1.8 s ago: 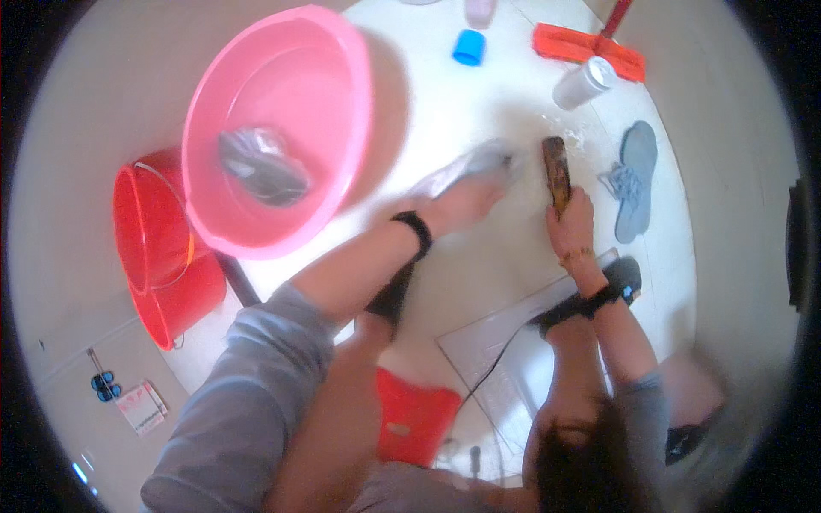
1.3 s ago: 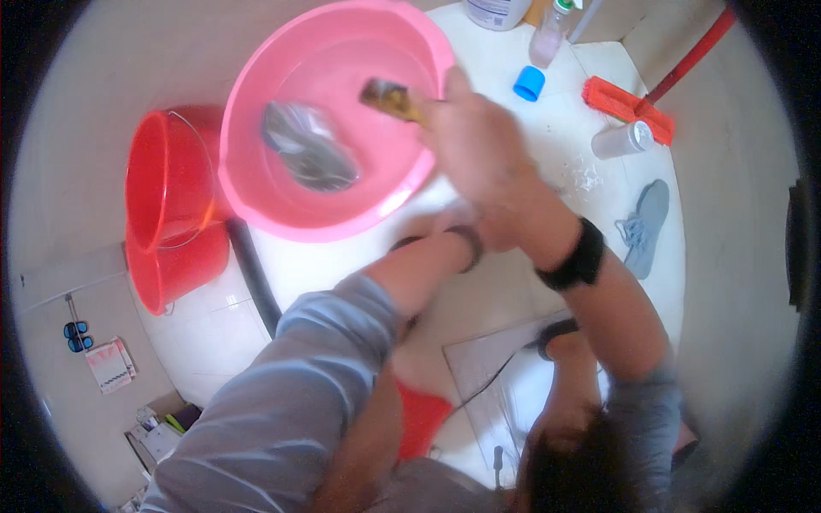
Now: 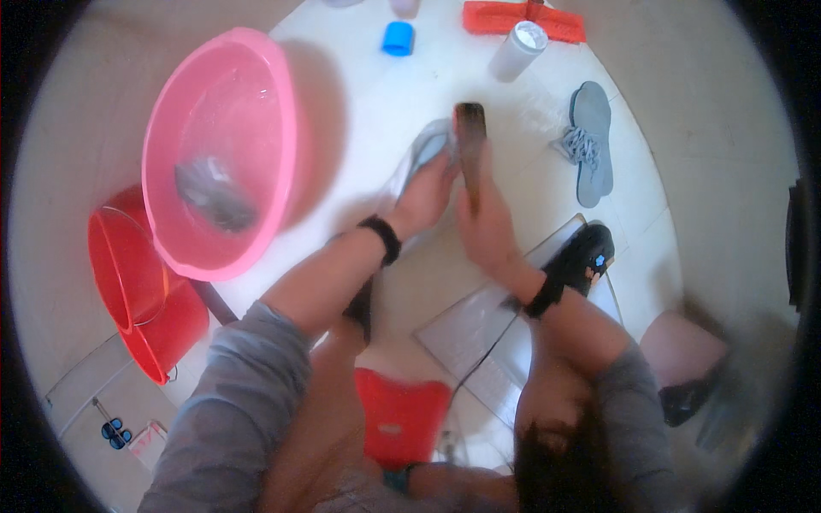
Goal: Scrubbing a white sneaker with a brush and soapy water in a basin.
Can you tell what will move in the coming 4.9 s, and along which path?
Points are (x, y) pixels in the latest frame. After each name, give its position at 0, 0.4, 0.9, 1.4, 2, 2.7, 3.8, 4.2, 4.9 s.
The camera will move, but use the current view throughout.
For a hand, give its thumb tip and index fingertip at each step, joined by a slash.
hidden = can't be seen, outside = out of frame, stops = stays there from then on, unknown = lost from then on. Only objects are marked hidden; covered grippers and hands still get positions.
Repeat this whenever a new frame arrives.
wooden scrub brush with red bristles: (471, 147) (460, 137) (455, 179) (467, 139) (462, 138) (465, 128) (448, 134) (430, 135) (426, 161)
left hand: (451, 166)/(448, 151) (454, 172)/(456, 152) (446, 168)/(448, 151) (451, 169)/(456, 152) (451, 166)/(455, 149) (451, 162)/(457, 142) (452, 163)/(456, 151) (455, 174)/(460, 167) (446, 170)/(450, 164)
right hand: (459, 187)/(491, 139) (454, 180)/(475, 130) (452, 214)/(462, 171) (461, 182)/(478, 134) (455, 194)/(472, 144) (456, 186)/(476, 136) (453, 178)/(451, 125) (440, 173)/(431, 124) (448, 183)/(435, 136)

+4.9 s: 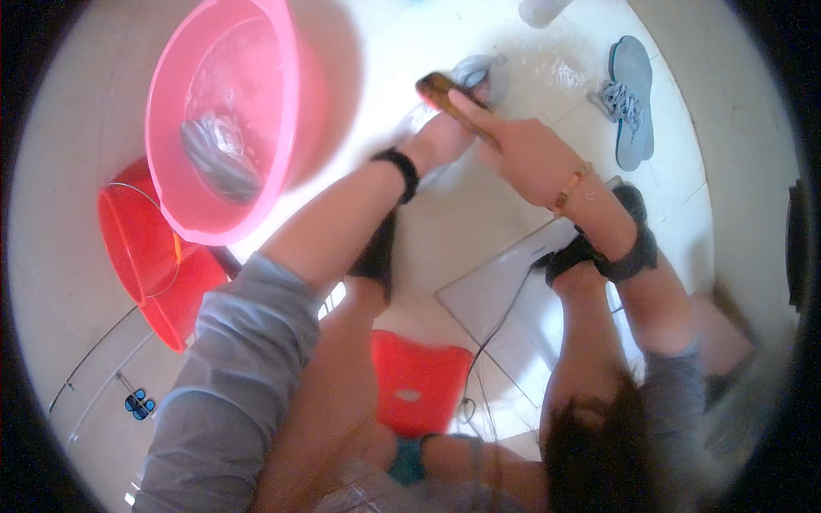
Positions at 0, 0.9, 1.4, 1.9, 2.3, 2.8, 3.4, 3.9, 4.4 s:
white sneaker: (455, 115) (458, 124) (465, 133) (463, 128) (461, 137) (468, 140) (467, 142) (472, 132) (470, 142)
wooden scrub brush with red bristles: (455, 105) (477, 92) (482, 67) (456, 114) (477, 97) (494, 92) (500, 92) (543, 72) (483, 101)
left hand: (478, 118)/(482, 112) (442, 89)/(428, 65) (457, 114)/(449, 86) (447, 118)/(438, 102) (453, 115)/(443, 101) (455, 121)/(448, 103) (453, 126)/(445, 105) (452, 127)/(446, 97) (439, 135)/(436, 95)
right hand: (481, 131)/(466, 78) (499, 122)/(493, 68) (476, 101)/(485, 60) (466, 137)/(471, 94) (482, 135)/(482, 86) (495, 129)/(500, 82) (495, 134)/(498, 88) (537, 103)/(555, 62) (483, 156)/(486, 103)

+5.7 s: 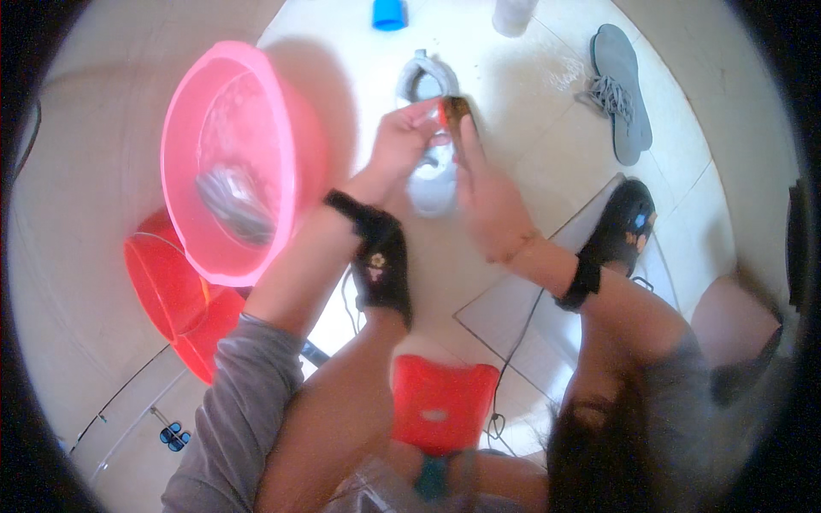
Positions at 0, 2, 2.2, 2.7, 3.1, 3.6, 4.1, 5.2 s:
white sneaker: (431, 135) (453, 126) (449, 126) (440, 132) (449, 139) (454, 136) (457, 141) (447, 139)
wooden scrub brush with red bristles: (458, 135) (500, 73) (525, 117) (506, 112) (478, 118) (472, 151) (486, 121) (534, 107)
left hand: (438, 112)/(441, 98) (463, 117)/(461, 102) (452, 101)/(455, 100) (423, 111)/(426, 107) (460, 136)/(463, 124) (462, 136)/(470, 134) (461, 129)/(467, 119) (417, 218)/(428, 202)
right hand: (463, 159)/(483, 107) (490, 85)/(506, 55) (521, 120)/(540, 96) (505, 137)/(529, 96) (479, 168)/(485, 113) (488, 189)/(475, 135) (497, 164)/(487, 115) (529, 129)/(546, 97)

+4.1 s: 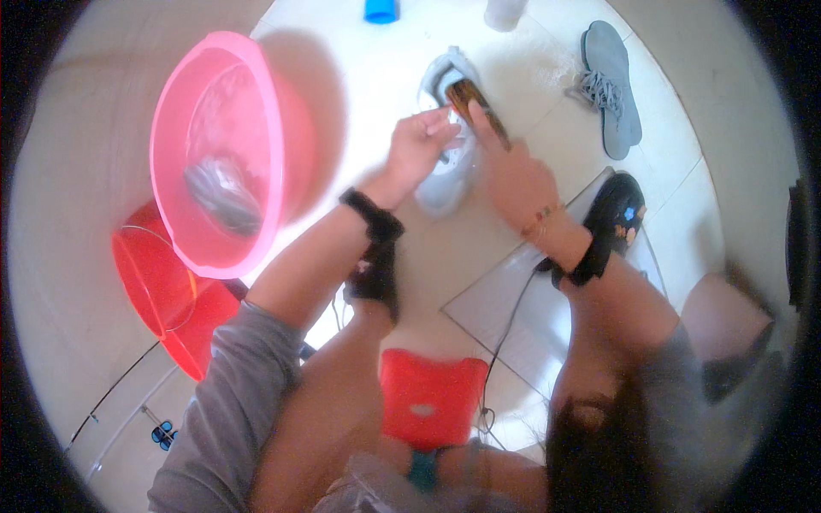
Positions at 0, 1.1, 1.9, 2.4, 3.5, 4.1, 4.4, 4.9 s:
wooden scrub brush with red bristles: (477, 114) (525, 100) (481, 152) (473, 159) (492, 147) (464, 149) (459, 151) (447, 145)
left hand: (452, 122)/(459, 112) (407, 208)/(418, 192) (426, 175)/(436, 112) (424, 174)/(434, 114) (425, 168)/(431, 110) (422, 169)/(424, 112) (427, 167)/(428, 110) (422, 166)/(419, 108)
right hand: (487, 157)/(478, 108) (521, 123)/(538, 91) (514, 151)/(500, 134) (491, 171)/(501, 147) (507, 135)/(530, 136) (495, 139)/(524, 138) (469, 140)/(495, 132) (467, 129)/(495, 125)

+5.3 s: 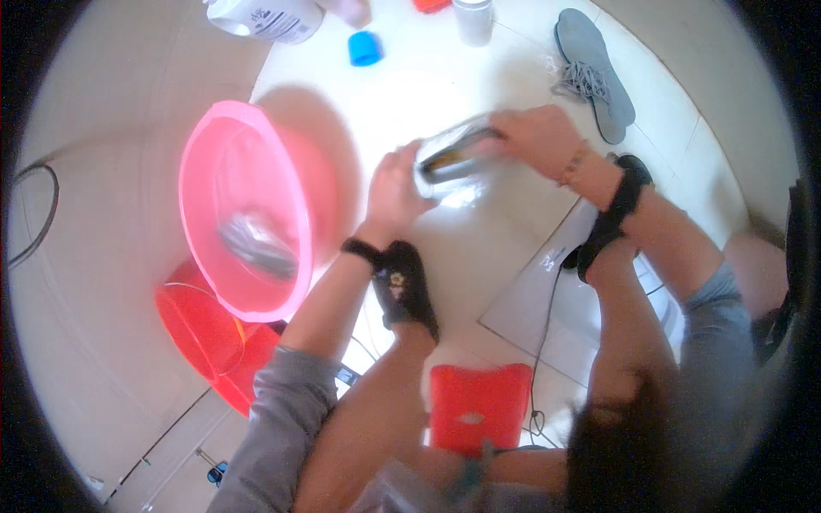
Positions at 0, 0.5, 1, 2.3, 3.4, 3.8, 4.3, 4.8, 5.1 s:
white sneaker: (449, 156) (454, 151) (459, 150) (444, 151) (442, 153) (456, 145) (450, 138) (433, 133) (429, 142)
wooden scrub brush with red bristles: (462, 151) (485, 134) (524, 129) (451, 160) (446, 161) (513, 128) (540, 79) (501, 95) (540, 78)
left hand: (438, 192)/(424, 136) (435, 190)/(425, 129) (436, 192)/(420, 135) (441, 191)/(421, 141) (440, 187)/(415, 140) (444, 183)/(425, 139) (448, 184)/(411, 158) (453, 163)/(416, 134) (434, 136)/(425, 146)
right hand: (490, 142)/(506, 125) (515, 139)/(519, 123) (574, 135)/(591, 122) (458, 149)/(486, 122) (457, 134)/(484, 121) (523, 99)/(566, 89) (591, 106)/(590, 98) (550, 126)/(584, 159) (536, 144)/(545, 170)

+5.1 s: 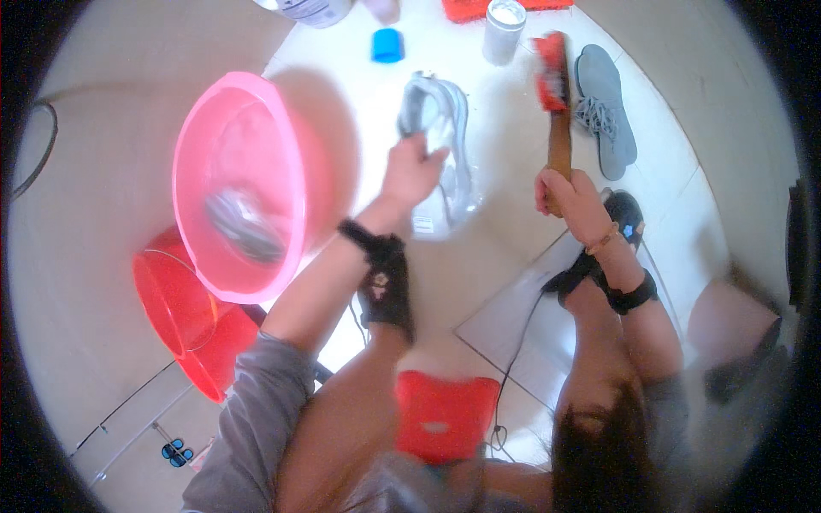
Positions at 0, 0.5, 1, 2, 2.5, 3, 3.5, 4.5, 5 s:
white sneaker: (439, 151) (435, 161) (438, 167) (417, 152) (408, 163) (464, 187) (439, 164) (412, 166) (401, 168)
wooden scrub brush with red bristles: (557, 109) (516, 138) (497, 172) (482, 190) (501, 171) (499, 132) (474, 110) (480, 130) (482, 171)
left hand: (444, 146)/(434, 154) (415, 149)/(415, 160) (437, 169)/(436, 167) (439, 164)/(445, 160) (409, 161)/(410, 147) (432, 151)/(454, 149) (467, 153)/(461, 150) (474, 151)/(467, 152) (467, 154)/(459, 158)
right hand: (541, 171)/(546, 197) (544, 189)/(542, 173) (518, 193)/(542, 190) (497, 221)/(516, 210) (503, 214)/(528, 200) (488, 217)/(510, 171) (475, 185)/(497, 145) (484, 160)/(498, 135) (484, 187)/(500, 172)

